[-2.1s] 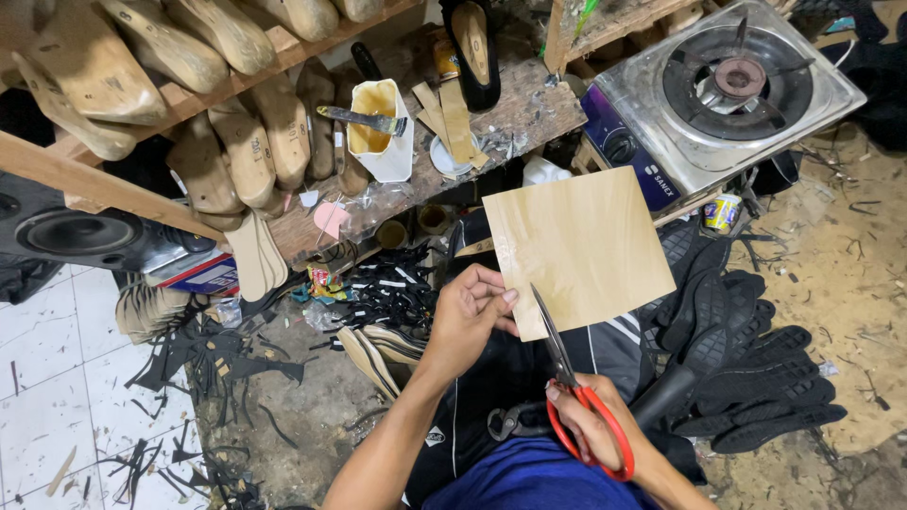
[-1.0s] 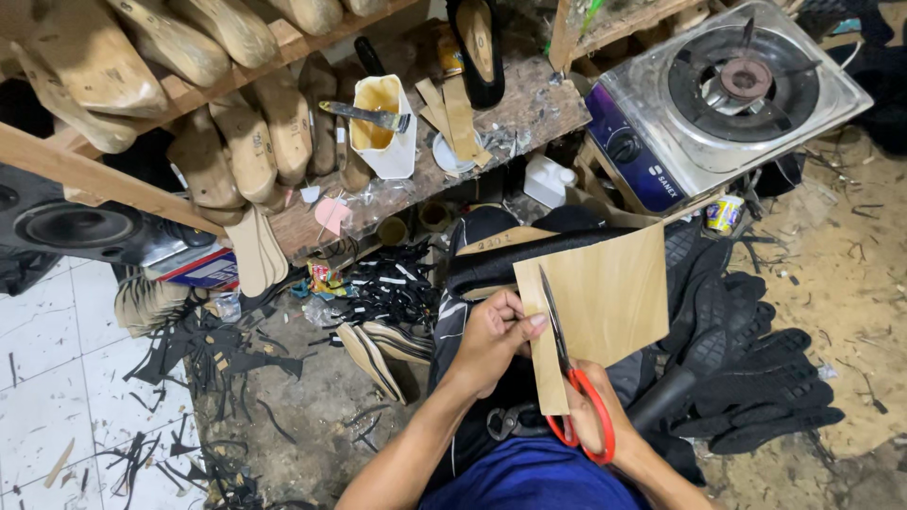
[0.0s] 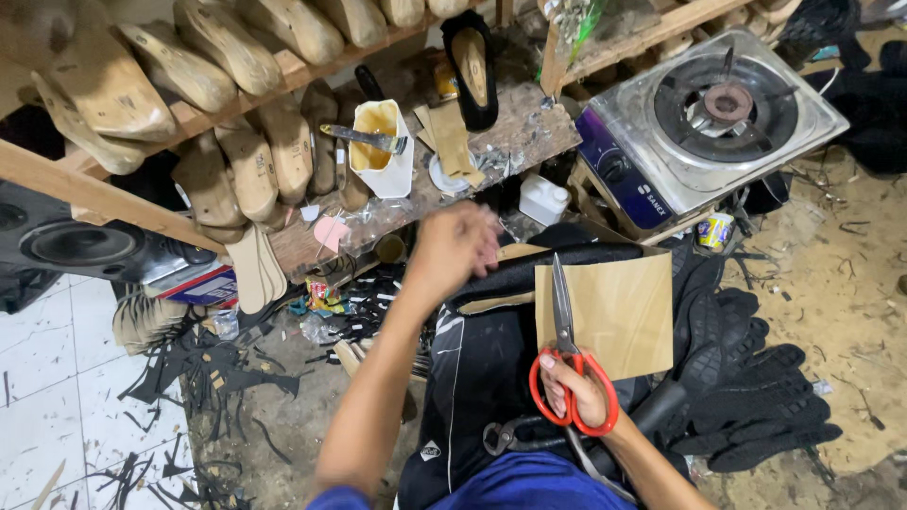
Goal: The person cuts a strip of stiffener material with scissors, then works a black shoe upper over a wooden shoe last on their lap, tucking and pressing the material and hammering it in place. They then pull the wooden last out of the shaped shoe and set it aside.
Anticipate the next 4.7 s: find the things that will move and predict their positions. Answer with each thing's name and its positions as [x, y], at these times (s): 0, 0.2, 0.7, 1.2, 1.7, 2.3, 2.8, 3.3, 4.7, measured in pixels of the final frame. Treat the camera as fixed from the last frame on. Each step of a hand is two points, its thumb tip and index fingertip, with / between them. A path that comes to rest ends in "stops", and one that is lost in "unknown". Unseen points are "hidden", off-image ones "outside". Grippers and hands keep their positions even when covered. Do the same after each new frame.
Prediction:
red-handled scissors: [568, 351] [570, 351] [591, 430] [568, 391] [568, 379] [577, 385] [571, 369] [569, 364] [613, 355]
tan stiffener sheet: [607, 316] [606, 315] [585, 262] [580, 269] [586, 291] [582, 300] [591, 309] [597, 313] [591, 297]
tan stiffener strip: hidden hidden hidden hidden hidden hidden hidden [541, 352] [451, 147]
left hand: [482, 224]/[487, 236] [539, 335]/[534, 326] [532, 295]/[522, 291] [527, 300]/[518, 299] [537, 324]/[530, 320] [516, 305]/[508, 309] [535, 326]/[529, 331] [536, 335]/[535, 339] [551, 336]/[560, 308]
right hand: [548, 357]/[552, 375] [549, 359]/[551, 375] [578, 464]/[573, 462] [550, 397]/[558, 420] [550, 380]/[555, 405] [567, 402]/[572, 419] [560, 379]/[562, 396] [557, 367]/[552, 382] [582, 368]/[585, 387]

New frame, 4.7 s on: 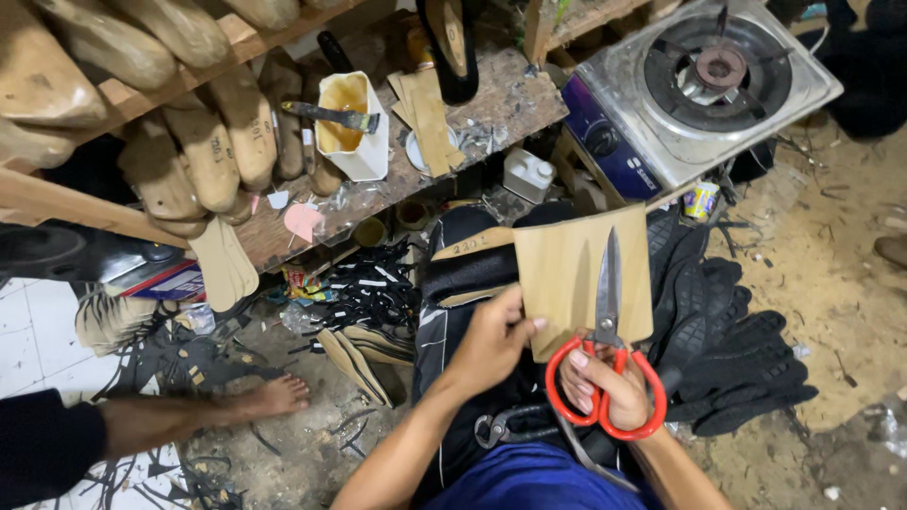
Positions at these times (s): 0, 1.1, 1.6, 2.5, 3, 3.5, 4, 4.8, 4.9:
red-handled scissors: [607, 339] [582, 384] [560, 340] [562, 328] [557, 314] [553, 303] [565, 298] [607, 305] [618, 331]
tan stiffener sheet: [582, 280] [566, 208] [566, 212] [566, 236] [578, 253] [590, 256] [593, 257] [616, 255] [621, 248]
tan stiffener strip: hidden hidden hidden hidden [533, 289] [463, 180] [427, 121] stops
left hand: [542, 321]/[550, 293] [513, 234]/[509, 235] [517, 244]/[510, 241] [513, 229]/[504, 230] [524, 267]/[516, 267] [447, 158]/[448, 165] [466, 225]/[480, 209] [569, 295]/[569, 285] [573, 284]/[575, 277]
right hand: [575, 353]/[578, 372] [561, 401]/[559, 404] [541, 350]/[548, 365] [548, 347]/[552, 365] [540, 314]/[543, 331] [536, 310]/[546, 332] [544, 306]/[553, 327] [576, 317]/[574, 330] [583, 344]/[586, 358]

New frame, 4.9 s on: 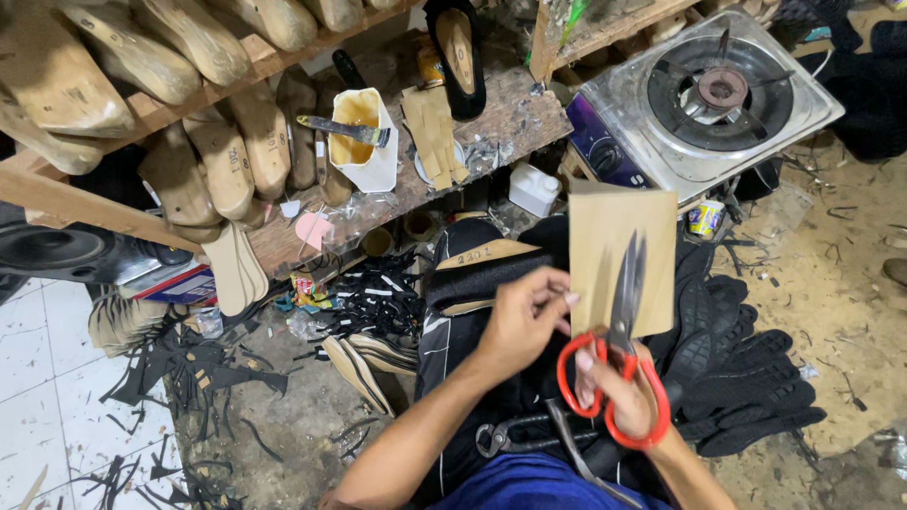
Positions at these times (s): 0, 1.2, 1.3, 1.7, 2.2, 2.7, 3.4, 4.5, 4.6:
red-handled scissors: [619, 344] [576, 376] [576, 370] [573, 352] [584, 370] [576, 339] [569, 322] [657, 395] [650, 407]
tan stiffener sheet: [622, 262] [584, 241] [585, 241] [591, 254] [587, 270] [590, 282] [594, 272] [646, 276] [632, 260]
tan stiffener strip: hidden hidden hidden hidden hidden [552, 309] [455, 157] [439, 139] [439, 139]
left hand: [574, 297]/[576, 290] [533, 274]/[534, 265] [533, 274]/[533, 266] [538, 288]/[540, 281] [539, 259]/[533, 253] [541, 287]/[535, 279] [442, 134]/[434, 119] [597, 307]/[602, 296] [581, 291]/[587, 281]
right hand: [583, 357]/[587, 371] [558, 377]/[565, 390] [557, 374]/[568, 400] [554, 353]/[560, 378] [574, 384]/[575, 397] [564, 347]/[567, 365] [551, 328]/[560, 347] [618, 394]/[623, 408] [612, 406]/[622, 423]

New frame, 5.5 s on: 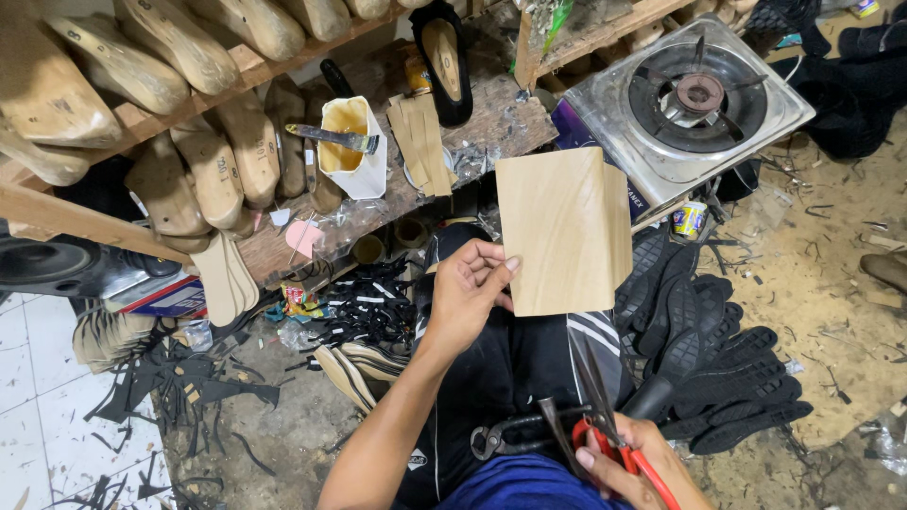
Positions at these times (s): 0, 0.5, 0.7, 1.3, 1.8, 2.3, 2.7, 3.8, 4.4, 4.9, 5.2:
red-handled scissors: [607, 429] [578, 397] [565, 380] [572, 369] [578, 381] [576, 375] [568, 348] [610, 344] [610, 433] [600, 394] [600, 390]
tan stiffener sheet: [561, 232] [562, 239] [561, 243] [577, 274] [575, 289] [586, 311] [593, 305] [597, 283] [581, 242] [594, 260] [590, 264]
tan stiffener strip: hidden hidden hidden hidden hidden [550, 338] [546, 340] [432, 146] stops
left hand: [514, 262]/[510, 260] [520, 274]/[517, 267] [522, 281]/[519, 276] [536, 311]/[533, 304] [537, 280]/[530, 270] [545, 316]/[536, 313] [536, 315]/[532, 309] [582, 332]/[581, 324] [553, 274]/[551, 266] [570, 298]/[564, 290] [567, 301]/[561, 294]
right hand: [581, 456]/[599, 458] [555, 408]/[565, 403] [542, 384]/[550, 374] [549, 370]/[558, 393] [562, 388]/[569, 408] [557, 376]/[558, 390] [549, 353]/[556, 370] [582, 354]/[591, 374] [586, 452]/[596, 452] [580, 398]/[585, 394] [579, 393]/[587, 420]

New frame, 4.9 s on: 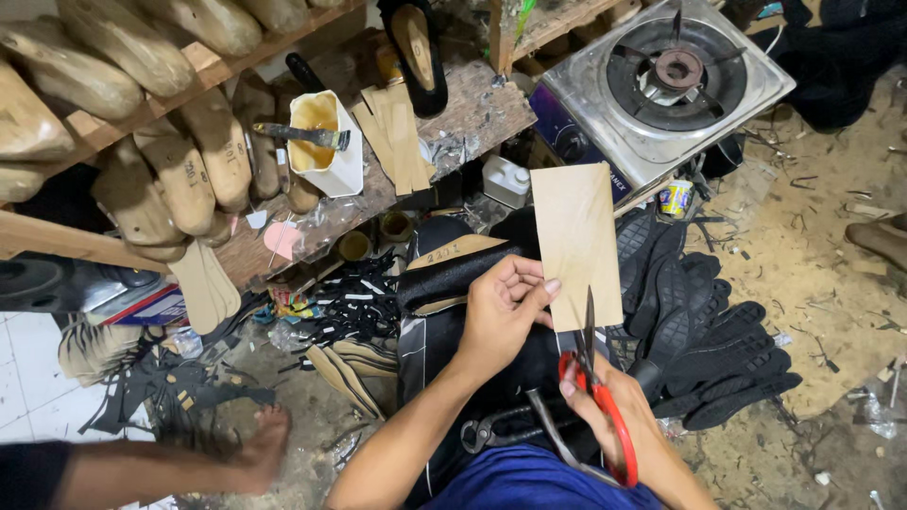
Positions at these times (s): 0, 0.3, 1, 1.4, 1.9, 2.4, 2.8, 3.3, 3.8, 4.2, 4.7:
red-handled scissors: [590, 380] [590, 375] [588, 374] [603, 395] [590, 376] [571, 344] [573, 347] [616, 338] [648, 394] [591, 400] [577, 379]
tan stiffener sheet: [577, 246] [574, 250] [571, 287] [567, 295] [589, 309] [579, 291] [582, 291] [589, 286] [566, 239] stops
tan stiffener strip: hidden hidden hidden hidden [563, 350] [542, 337] [424, 168] [401, 138] stops
left hand: [554, 286]/[548, 278] [552, 289]/[546, 282] [545, 283]/[539, 278] [539, 296]/[532, 295] [558, 334]/[551, 333] [537, 324]/[533, 323] [404, 153]/[415, 157] [574, 338]/[574, 326] [544, 276]/[546, 266] [530, 285]/[522, 282] [529, 300]/[521, 296]
right hand: [569, 385]/[575, 380] [569, 379]/[579, 405] [573, 392]/[583, 408] [594, 422]/[602, 429] [584, 382]/[578, 383] [554, 347]/[561, 356] [554, 354]/[572, 375] [593, 352]/[597, 363] [612, 415]/[622, 419] [567, 412]/[572, 402] [554, 382]/[567, 403]

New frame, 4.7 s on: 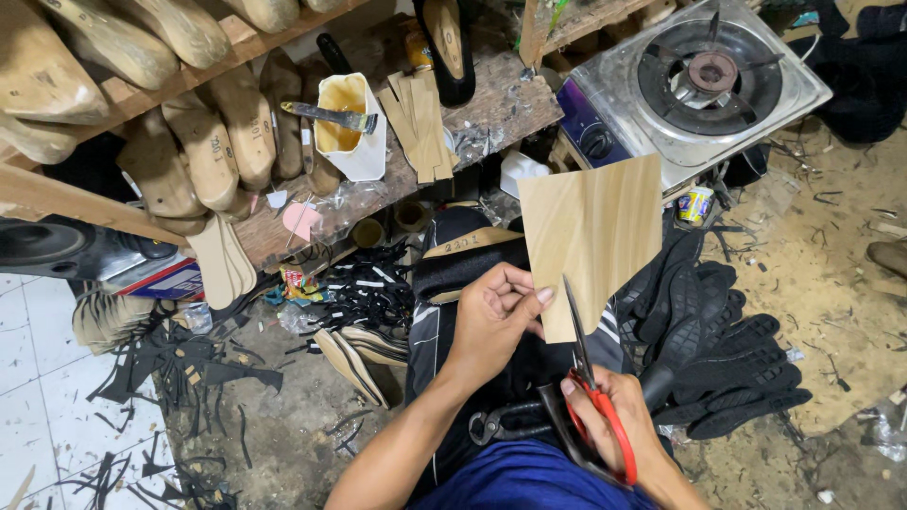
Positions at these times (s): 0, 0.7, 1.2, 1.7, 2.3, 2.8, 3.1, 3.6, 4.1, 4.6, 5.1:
red-handled scissors: [588, 380] [590, 380] [587, 387] [575, 363] [601, 335] [642, 339] [627, 423] [567, 371] [568, 360] [569, 354] [581, 375]
tan stiffener sheet: [591, 241] [597, 250] [602, 288] [621, 273] [651, 270] [648, 273] [602, 237] [604, 236] [609, 236] [608, 251] [605, 250]
tan stiffener strip: hidden hidden [542, 338] [547, 359] [429, 123] stops
left hand: [546, 296]/[538, 292] [536, 287]/[520, 287] [543, 321]/[532, 321] [547, 343]/[540, 341] [460, 158]/[463, 172] [598, 334]/[602, 321] [549, 287]/[547, 268] [529, 280]/[523, 267] [526, 282]/[520, 271] [530, 290]/[521, 266] [521, 285]/[507, 287]
right hand: [564, 381]/[576, 403] [581, 396]/[593, 411] [575, 396]/[592, 418] [559, 366]/[561, 378] [579, 345]/[591, 359] [613, 357]/[611, 362] [597, 447]/[609, 447] [542, 382]/[544, 382] [548, 368]/[559, 397] [546, 358]/[558, 389] [571, 392]/[586, 411]

